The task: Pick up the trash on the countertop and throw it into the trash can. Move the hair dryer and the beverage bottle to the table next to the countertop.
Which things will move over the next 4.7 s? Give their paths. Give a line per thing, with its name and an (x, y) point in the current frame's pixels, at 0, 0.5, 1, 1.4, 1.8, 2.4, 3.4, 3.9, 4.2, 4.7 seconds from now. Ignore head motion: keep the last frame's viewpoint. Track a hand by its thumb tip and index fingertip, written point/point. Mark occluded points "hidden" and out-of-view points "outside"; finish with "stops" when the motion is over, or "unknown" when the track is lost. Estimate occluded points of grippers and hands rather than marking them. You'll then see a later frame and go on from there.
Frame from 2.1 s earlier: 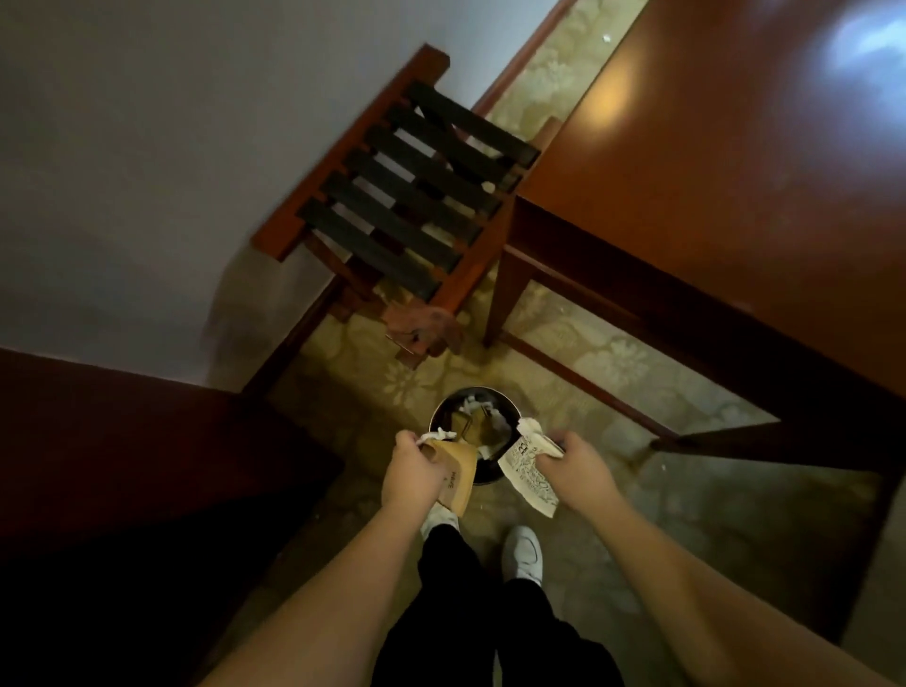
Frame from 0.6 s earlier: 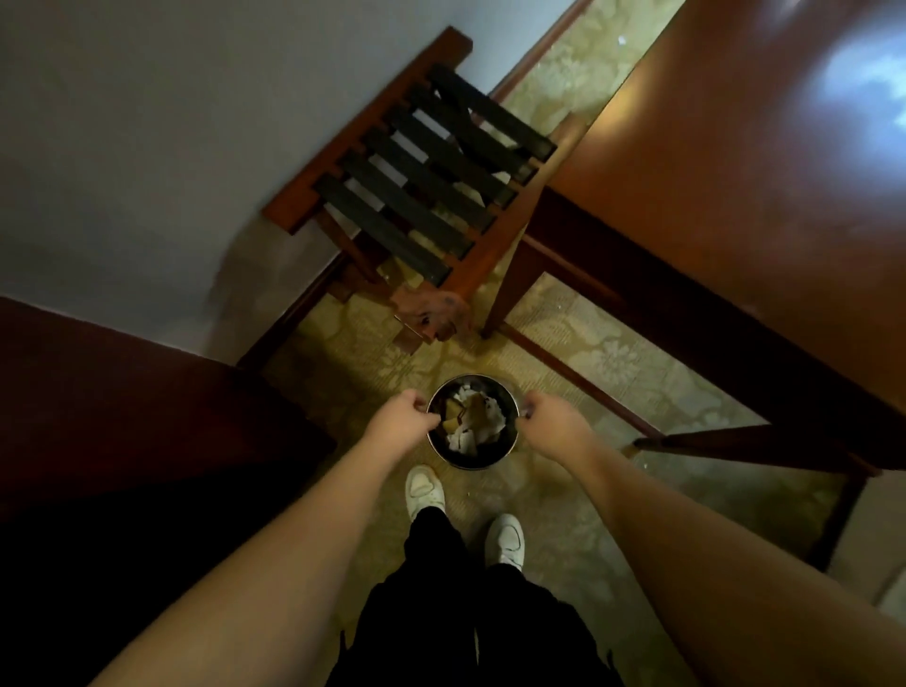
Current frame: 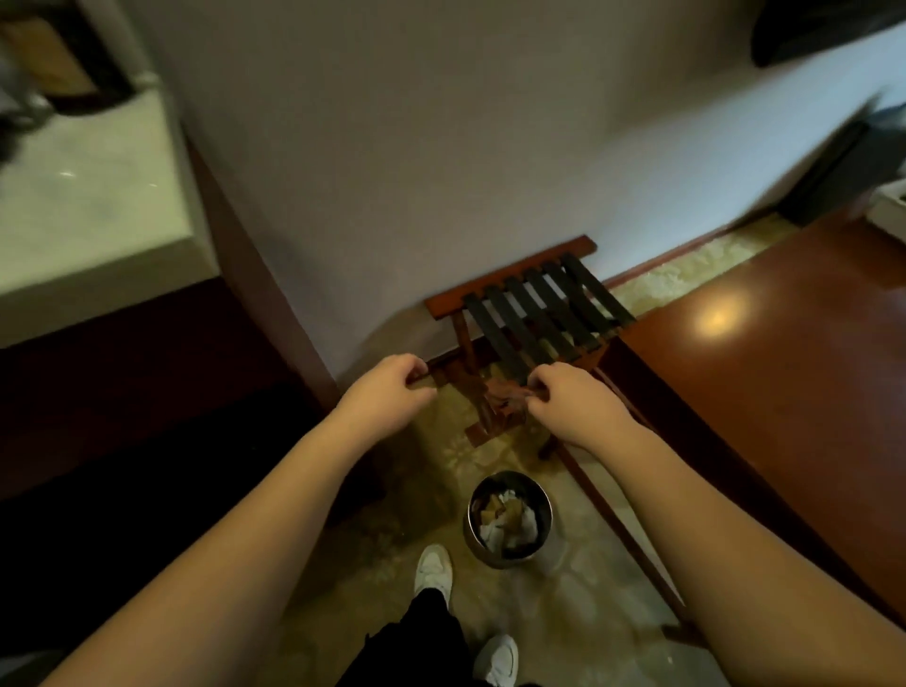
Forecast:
silver hair dryer: hidden outside outside outside outside outside outside (706, 171) (846, 283) (870, 302)
red-capped bottle of dark liquid: (64, 43) (64, 43) (64, 43) (64, 43) (64, 43) outside outside outside outside outside
left hand: (440, 381)/(427, 360) (198, 350)/(193, 318) outside outside outside outside outside (717, 232)/(697, 227) (851, 337)/(806, 341) (856, 339)/(832, 342)
right hand: (524, 391)/(524, 377) (320, 328)/(326, 312) (37, 145)/(60, 146) outside outside outside outside outside outside outside

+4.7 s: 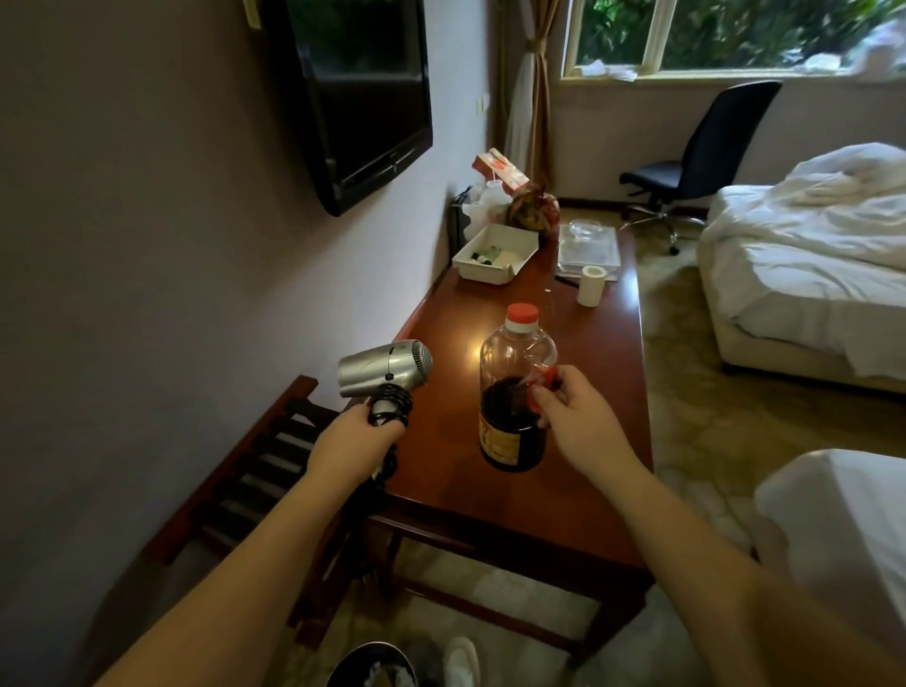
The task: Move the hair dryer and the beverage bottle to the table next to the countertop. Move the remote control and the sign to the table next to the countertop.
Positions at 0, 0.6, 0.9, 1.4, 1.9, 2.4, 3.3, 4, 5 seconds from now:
silver hair dryer: (389, 394) (421, 334) (434, 331) stops
red-capped bottle of dark liquid: (517, 392) (483, 326) (483, 315) (478, 301) stops
left hand: (400, 422)/(386, 436) (423, 349)/(413, 353) (436, 343)/(425, 345) (439, 336)/(428, 338) (433, 338)/(418, 339) (391, 364)/(386, 366) outside unknown
right hand: (537, 384)/(529, 383) (491, 320)/(487, 318) (487, 308)/(484, 307) (479, 297)/(477, 293) (485, 303)/(495, 296) (472, 355)/(473, 358) outside unknown

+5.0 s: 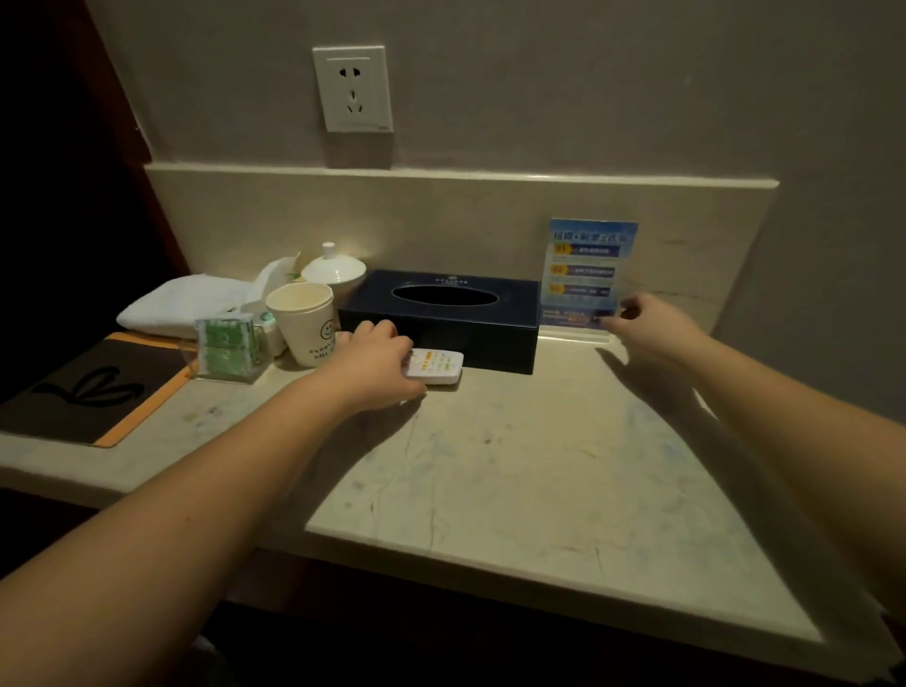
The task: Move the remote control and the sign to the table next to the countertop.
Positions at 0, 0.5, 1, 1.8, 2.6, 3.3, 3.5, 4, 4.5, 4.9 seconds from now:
white remote control: (406, 364) (406, 368) (421, 353) (602, 600) hidden hidden hidden hidden hidden outside
blue sign in acrylic stand: (585, 278) (588, 281) (634, 270) outside hidden hidden hidden hidden hidden hidden
left hand: (428, 380)/(414, 344) (415, 386)/(418, 340) (437, 375)/(430, 334) (675, 581)/(627, 526) unknown
right hand: (600, 319)/(614, 305) (597, 315)/(596, 309) (644, 308)/(641, 304) outside unknown

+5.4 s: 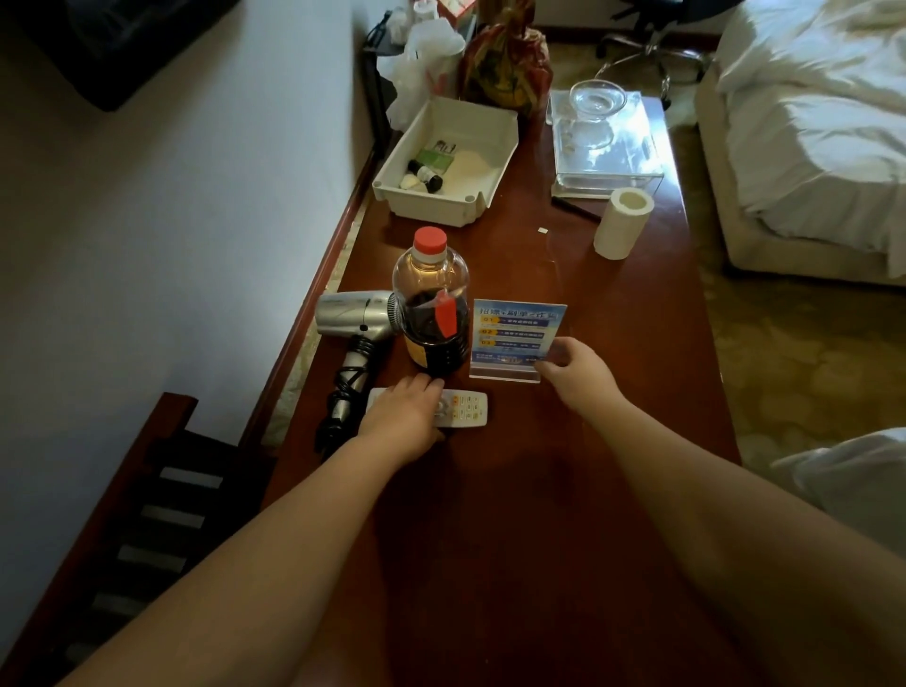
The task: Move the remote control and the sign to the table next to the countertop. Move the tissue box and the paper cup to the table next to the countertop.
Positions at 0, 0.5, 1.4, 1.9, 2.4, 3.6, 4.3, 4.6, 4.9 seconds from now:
left hand: (444, 427)/(441, 370) (427, 468)/(407, 435) unknown
right hand: (536, 358)/(546, 338) (568, 419)/(572, 403) unknown

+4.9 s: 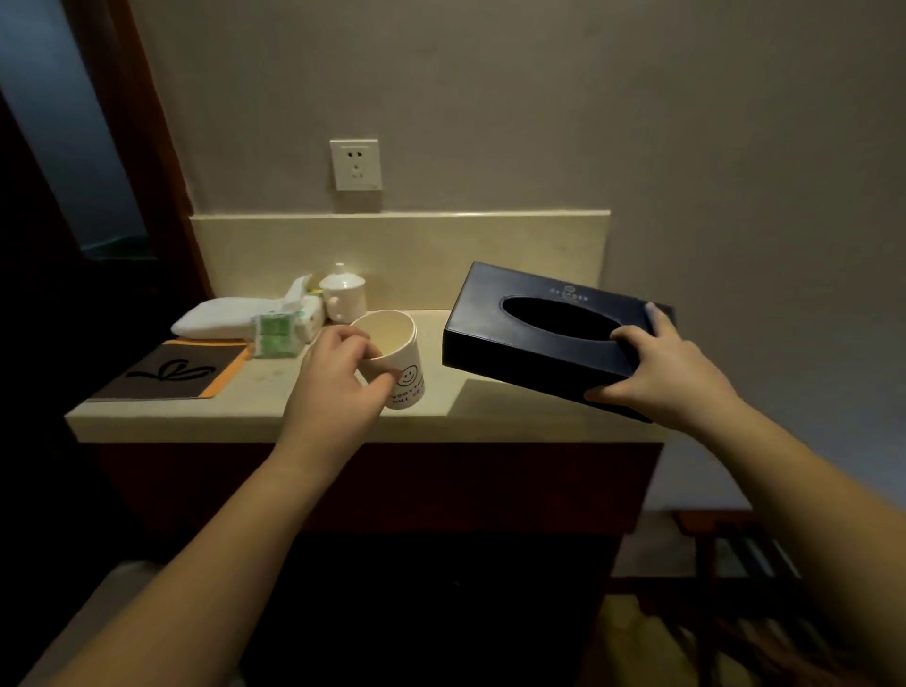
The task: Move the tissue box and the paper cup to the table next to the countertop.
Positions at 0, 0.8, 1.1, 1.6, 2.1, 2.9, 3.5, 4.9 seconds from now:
dark blue tissue box: (555, 339) outside outside outside outside outside outside hidden
white paper cup: (389, 358) (863, 482) outside outside outside outside outside outside
left hand: (390, 368)/(378, 366) (864, 502)/(855, 491) outside outside outside outside outside outside
right hand: (587, 389)/(606, 333) outside outside outside unknown

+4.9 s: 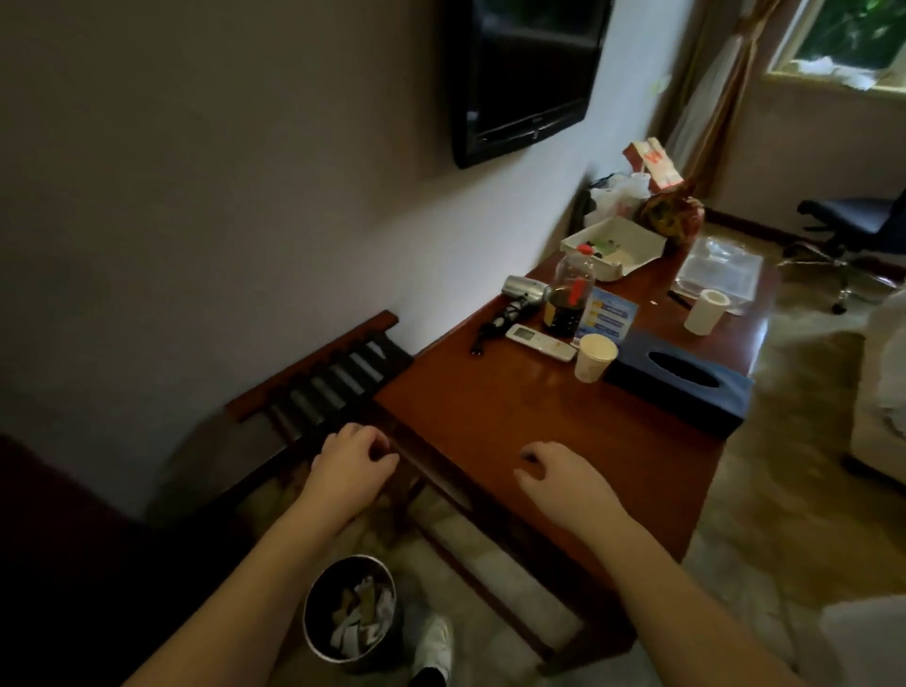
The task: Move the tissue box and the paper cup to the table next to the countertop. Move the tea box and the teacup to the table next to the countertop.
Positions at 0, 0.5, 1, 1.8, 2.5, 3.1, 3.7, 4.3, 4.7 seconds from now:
left hand: (397, 447)/(390, 437) (19, 634)/(18, 629) outside unknown
right hand: (511, 459)/(514, 439) (196, 571)/(206, 529) outside unknown

